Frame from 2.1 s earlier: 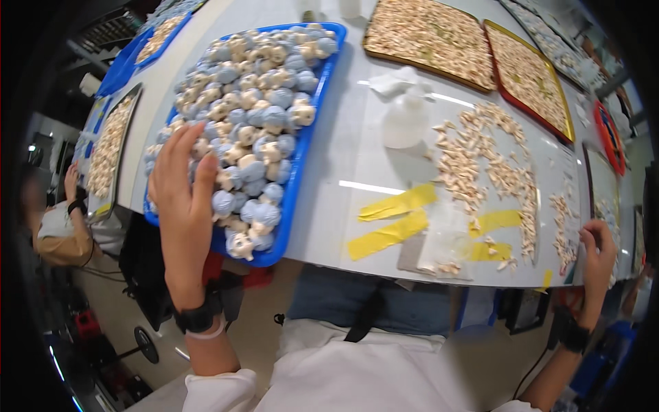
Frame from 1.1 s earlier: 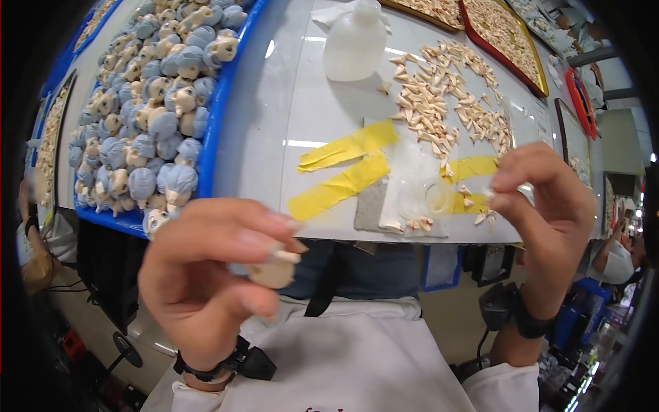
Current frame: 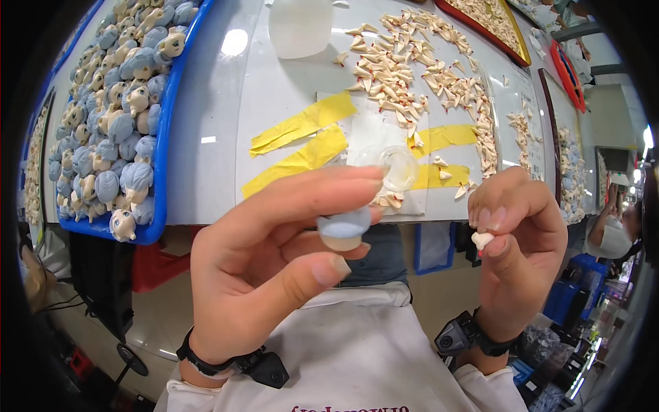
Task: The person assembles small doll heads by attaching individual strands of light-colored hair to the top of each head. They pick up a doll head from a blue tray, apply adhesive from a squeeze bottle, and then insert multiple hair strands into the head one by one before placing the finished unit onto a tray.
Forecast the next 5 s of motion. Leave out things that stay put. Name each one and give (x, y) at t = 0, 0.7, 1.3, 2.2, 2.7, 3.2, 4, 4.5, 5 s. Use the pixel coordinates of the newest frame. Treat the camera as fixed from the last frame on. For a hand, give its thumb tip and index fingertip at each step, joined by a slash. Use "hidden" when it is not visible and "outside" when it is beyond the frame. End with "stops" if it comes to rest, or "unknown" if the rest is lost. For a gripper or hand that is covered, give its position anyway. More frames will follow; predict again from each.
blue-haired doll head: (344, 228) (382, 304) (298, 254) (287, 243) (298, 263) (314, 248) (347, 267) (569, 168) hidden
small cream pointed doll piece: (481, 241) (412, 313) hidden hidden hidden hidden hidden hidden hidden
small cream pointed doll piece: hidden hidden hidden (537, 182) (435, 161) (430, 159) (358, 262) hidden hidden
left hand: (376, 281)/(337, 182) (400, 345)/(382, 278) (346, 315)/(299, 238) (331, 343)/(272, 258) (316, 357)/(278, 253) (354, 309)/(302, 203) (366, 305)/(331, 229) (355, 290)/(301, 211) (216, 235)/(206, 193)
right hand: (491, 245)/(500, 223) (392, 321)/(445, 298) (505, 161)/(517, 152) (532, 193)/(537, 167) (450, 175)/(458, 156) (445, 180)/(457, 168) (383, 272)/(389, 249) (561, 181)/(560, 155) (572, 162)/(577, 145)

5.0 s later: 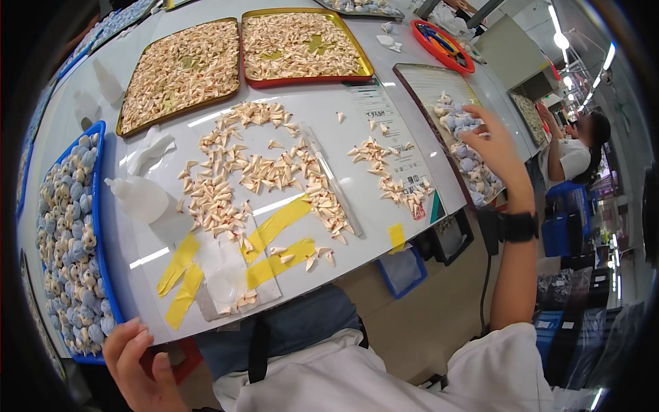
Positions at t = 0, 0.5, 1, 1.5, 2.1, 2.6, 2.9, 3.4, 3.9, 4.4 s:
left hand: (154, 352)/(140, 333) (114, 356)/(107, 337) (104, 366)/(98, 347) (103, 363)/(91, 347) (96, 376)/(90, 361) (94, 378)/(93, 363) (90, 378)/(93, 368) (98, 379)/(97, 368) stops
right hand: (466, 138)/(466, 116) (474, 168)/(473, 142) (473, 152)/(469, 131) (477, 156)/(474, 130) (467, 132)/(462, 108) (479, 150)/(479, 134) (478, 140)/(477, 119) (466, 152)/(463, 132) (457, 139)/(447, 108) (442, 109)/(431, 84)

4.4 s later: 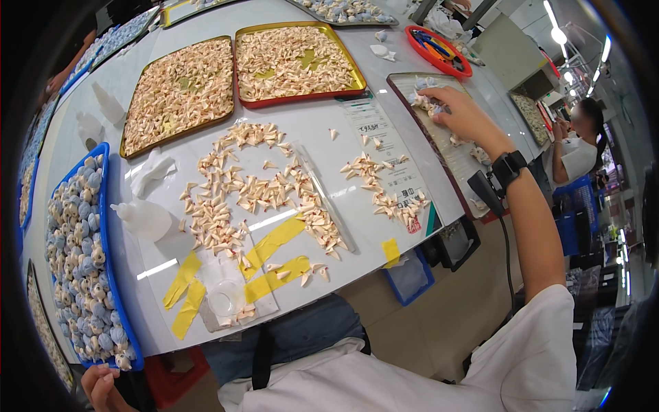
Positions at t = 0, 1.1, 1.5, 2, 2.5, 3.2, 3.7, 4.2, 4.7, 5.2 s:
blue-haired doll head: hidden hidden (481, 181) (478, 173) (458, 146) stops
right hand: (438, 118)/(426, 93) (453, 122)/(446, 100) (495, 144)/(490, 124) (488, 173)/(480, 158) (466, 129)/(460, 119) (463, 115)/(456, 109) (456, 120)/(443, 104) (487, 138)/(488, 123) (481, 144)/(484, 125) (460, 128)/(464, 110)

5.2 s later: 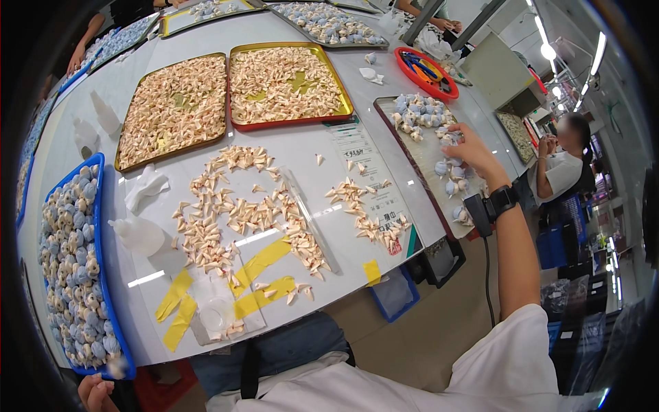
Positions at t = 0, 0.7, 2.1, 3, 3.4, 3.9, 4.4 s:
right hand: (444, 150)/(449, 132) (424, 136)/(423, 123) (408, 140)/(399, 119) (405, 133)/(399, 114) (405, 127)/(415, 113) (426, 135)/(432, 120) (421, 157)/(417, 137)

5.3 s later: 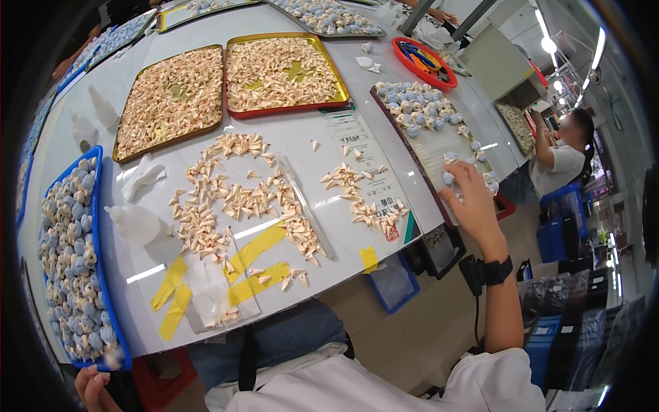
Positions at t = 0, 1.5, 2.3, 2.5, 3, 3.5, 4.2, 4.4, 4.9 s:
blue-haired doll head: (449, 178) (441, 169) (444, 148) (444, 143) (438, 137) stops
right hand: (446, 188)/(449, 170) (439, 147)/(439, 126) (430, 149)/(423, 130) (449, 152)/(444, 135) (456, 141)/(451, 124) (457, 137)/(457, 123) (471, 155)/(474, 143) (477, 171)/(479, 158) (472, 201)/(476, 181)

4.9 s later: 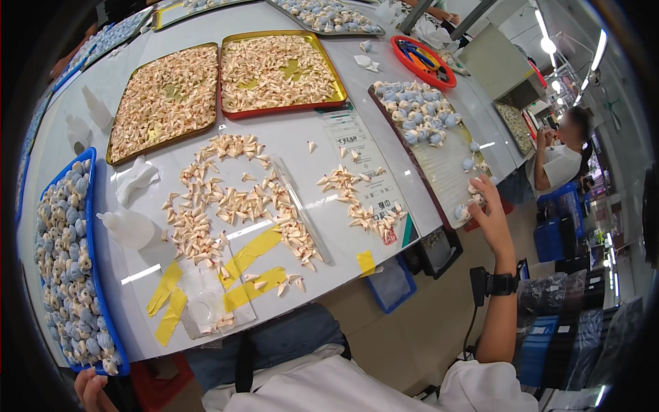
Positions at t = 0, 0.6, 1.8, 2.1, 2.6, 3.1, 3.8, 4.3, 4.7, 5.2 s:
blue-haired doll head: (461, 212) (465, 190) (392, 150) (391, 172) (391, 172) (391, 172) (422, 163) (441, 157) stops
blue-haired doll head: (468, 164) (468, 164) (468, 164) (468, 164) (468, 164) (468, 164) (468, 164) (469, 163) (469, 162) (482, 157)
right hand: (470, 203)/(475, 183) (456, 197)/(464, 176) (429, 159)/(427, 140) (437, 155)/(436, 135) (436, 150)/(432, 137) (429, 142)/(424, 121) (404, 181)/(399, 169) (443, 166)/(438, 151) (465, 170)/(462, 151) (477, 165)/(475, 147)

